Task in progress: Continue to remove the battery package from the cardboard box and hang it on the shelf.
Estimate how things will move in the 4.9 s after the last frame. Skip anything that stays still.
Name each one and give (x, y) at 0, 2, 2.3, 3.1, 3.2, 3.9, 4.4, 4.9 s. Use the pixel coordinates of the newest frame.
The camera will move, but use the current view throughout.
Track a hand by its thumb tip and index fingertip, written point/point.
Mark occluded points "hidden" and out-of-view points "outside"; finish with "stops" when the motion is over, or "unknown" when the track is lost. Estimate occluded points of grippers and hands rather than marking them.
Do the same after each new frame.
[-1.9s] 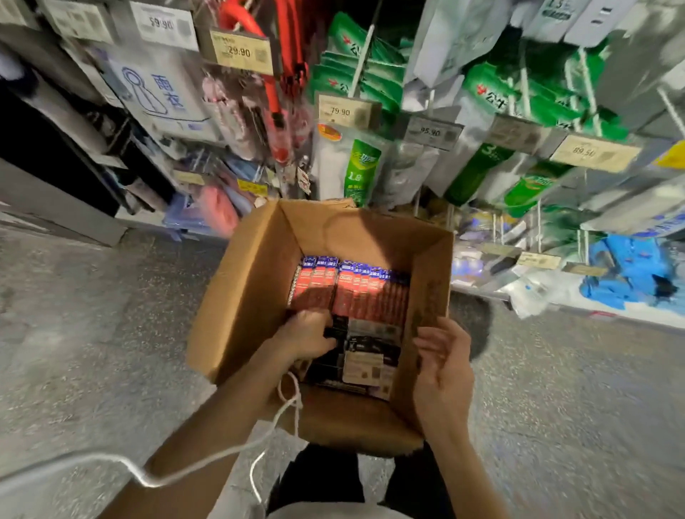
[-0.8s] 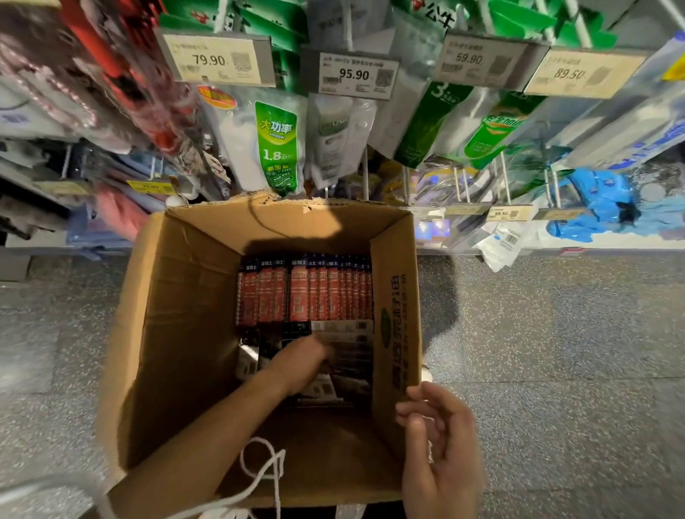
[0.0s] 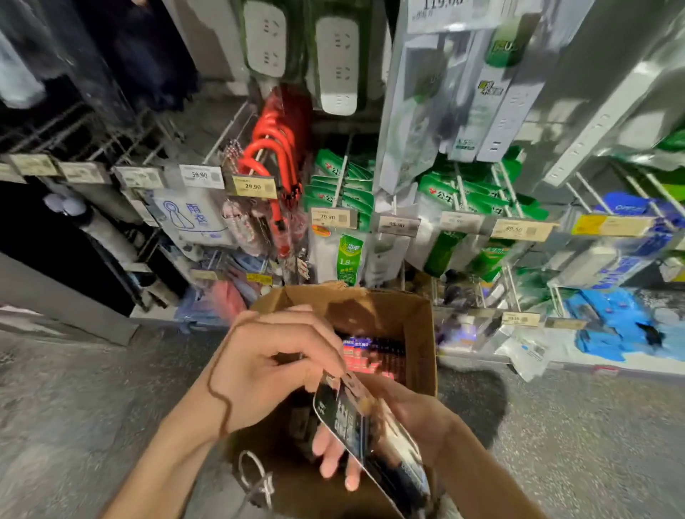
small Duracell battery pack: (387, 452) hidden hidden hidden hidden outside outside outside

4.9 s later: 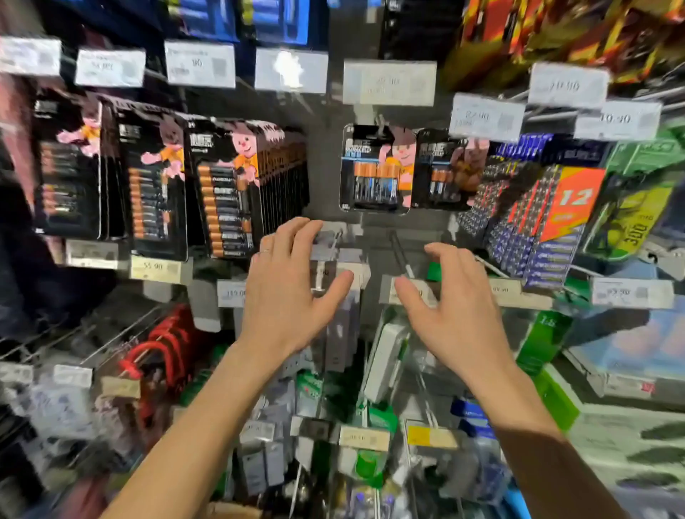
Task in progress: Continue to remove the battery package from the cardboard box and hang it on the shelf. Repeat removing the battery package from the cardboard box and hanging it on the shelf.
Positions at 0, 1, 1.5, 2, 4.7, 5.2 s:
left hand: (347, 269)/(320, 225) outside outside outside unknown
right hand: (401, 278)/(424, 245) outside outside outside unknown

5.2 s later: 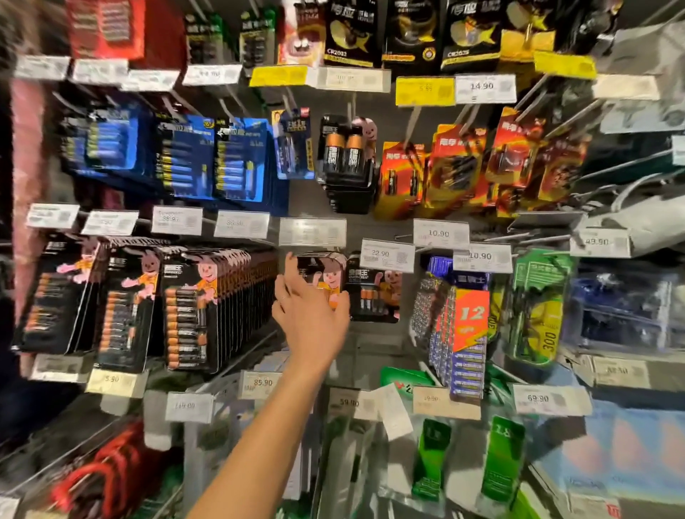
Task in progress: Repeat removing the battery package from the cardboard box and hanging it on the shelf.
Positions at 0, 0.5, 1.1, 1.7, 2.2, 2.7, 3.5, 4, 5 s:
small Duracell battery pack: hidden hidden hidden hidden hidden hidden hidden (306, 336) (316, 315)
small Duracell battery pack: hidden hidden hidden hidden hidden hidden (345, 320) (348, 330) (368, 329)

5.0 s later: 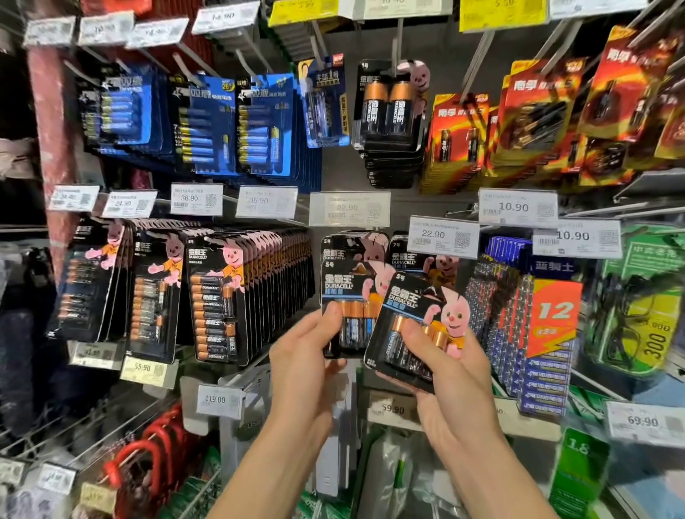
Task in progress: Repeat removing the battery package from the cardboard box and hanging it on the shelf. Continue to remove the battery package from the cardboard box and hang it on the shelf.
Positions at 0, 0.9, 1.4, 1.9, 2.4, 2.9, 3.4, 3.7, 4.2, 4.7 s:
small Duracell battery pack: (353, 310) (352, 273) hidden hidden hidden hidden hidden hidden hidden hidden
small Duracell battery pack: (417, 330) (404, 317) (351, 270) (352, 276) stops
left hand: (344, 309)/(355, 308) (313, 276)/(311, 274) (340, 268)/(321, 259) (333, 277)/(320, 277) (328, 299)/(317, 296) outside outside outside unknown
right hand: (401, 329)/(414, 303) (387, 313)/(410, 308) (349, 271)/(352, 259) (353, 284)/(370, 259) (366, 328)/(389, 291) outside outside outside unknown

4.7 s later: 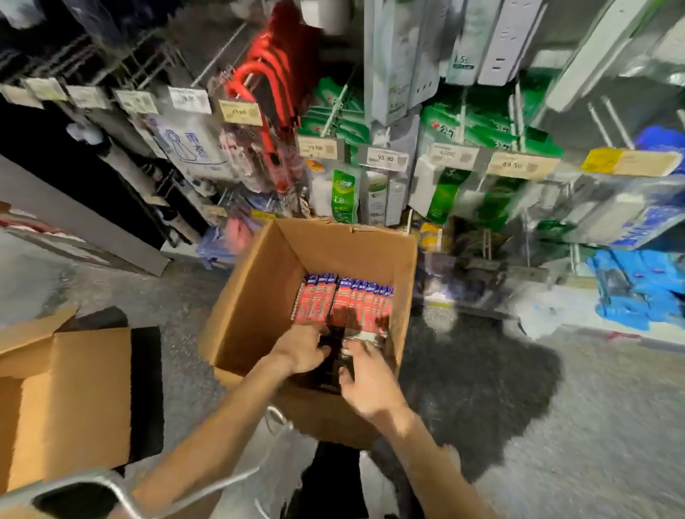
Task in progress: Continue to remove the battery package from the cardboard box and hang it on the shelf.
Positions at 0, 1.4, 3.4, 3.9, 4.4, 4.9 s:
right hand: (343, 367)/(344, 341) (358, 351)/(362, 325) unknown

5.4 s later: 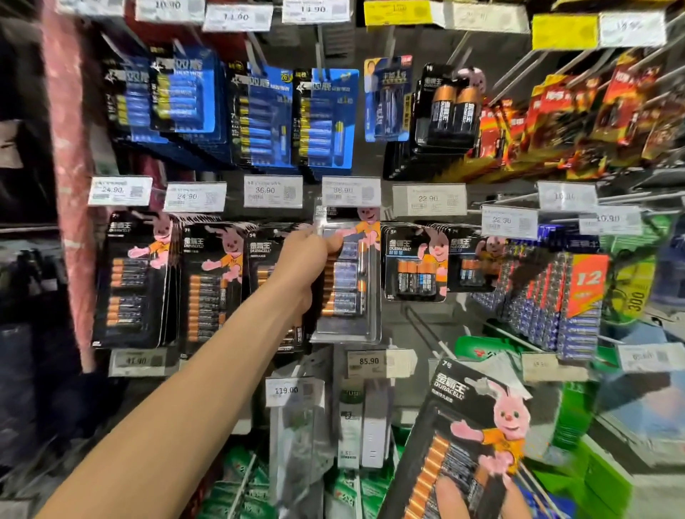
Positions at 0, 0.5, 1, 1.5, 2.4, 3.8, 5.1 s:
tall Duracell battery pack: hidden hidden hidden hidden (368, 306) hidden (345, 287)

